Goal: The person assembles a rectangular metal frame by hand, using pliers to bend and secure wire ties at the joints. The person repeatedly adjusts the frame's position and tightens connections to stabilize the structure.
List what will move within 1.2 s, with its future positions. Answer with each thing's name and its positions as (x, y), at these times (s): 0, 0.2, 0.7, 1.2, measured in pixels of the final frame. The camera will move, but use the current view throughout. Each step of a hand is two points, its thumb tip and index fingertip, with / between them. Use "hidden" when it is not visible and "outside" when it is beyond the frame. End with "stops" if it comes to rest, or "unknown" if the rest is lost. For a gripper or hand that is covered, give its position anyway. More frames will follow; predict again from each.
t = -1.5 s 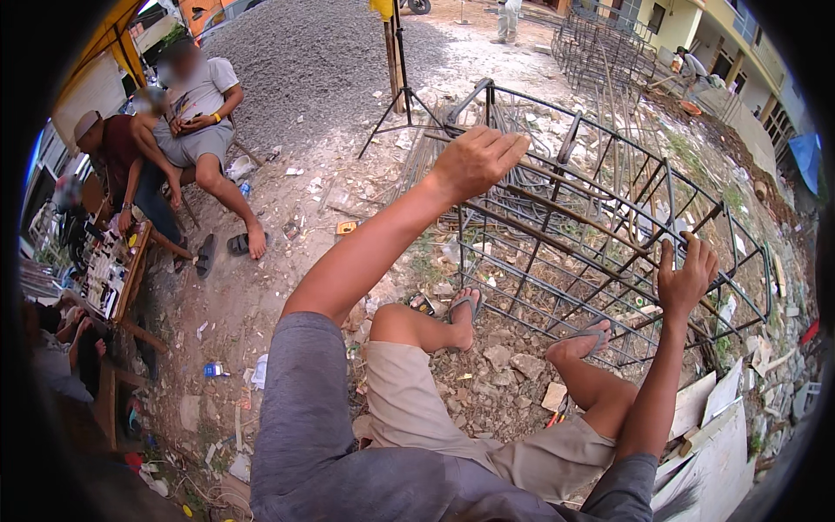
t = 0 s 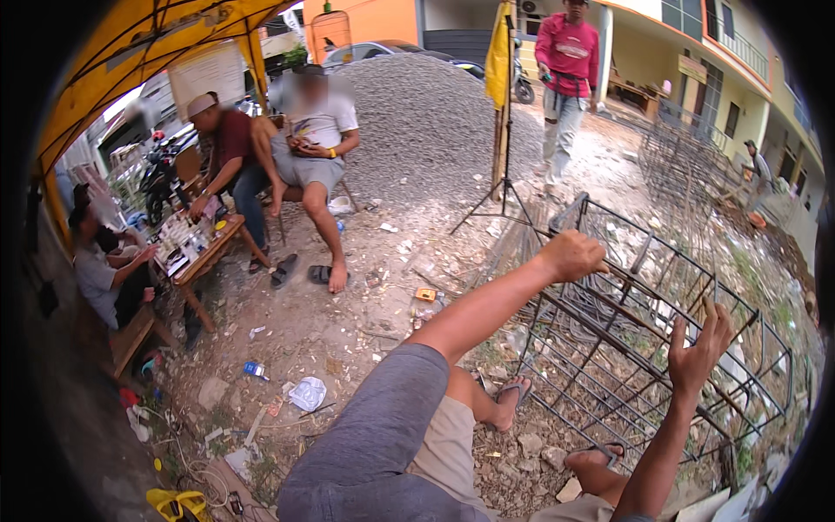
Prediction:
long straight rebar rod: (648, 292) (631, 277) (658, 245) (667, 218)
left hand: (607, 273)/(591, 257) (604, 268)/(591, 252) (622, 232)/(606, 218) (633, 207)/(619, 198)
right hand: (687, 318)/(707, 300) (621, 279)/(633, 258) (633, 234)/(644, 219) (638, 207)/(647, 201)

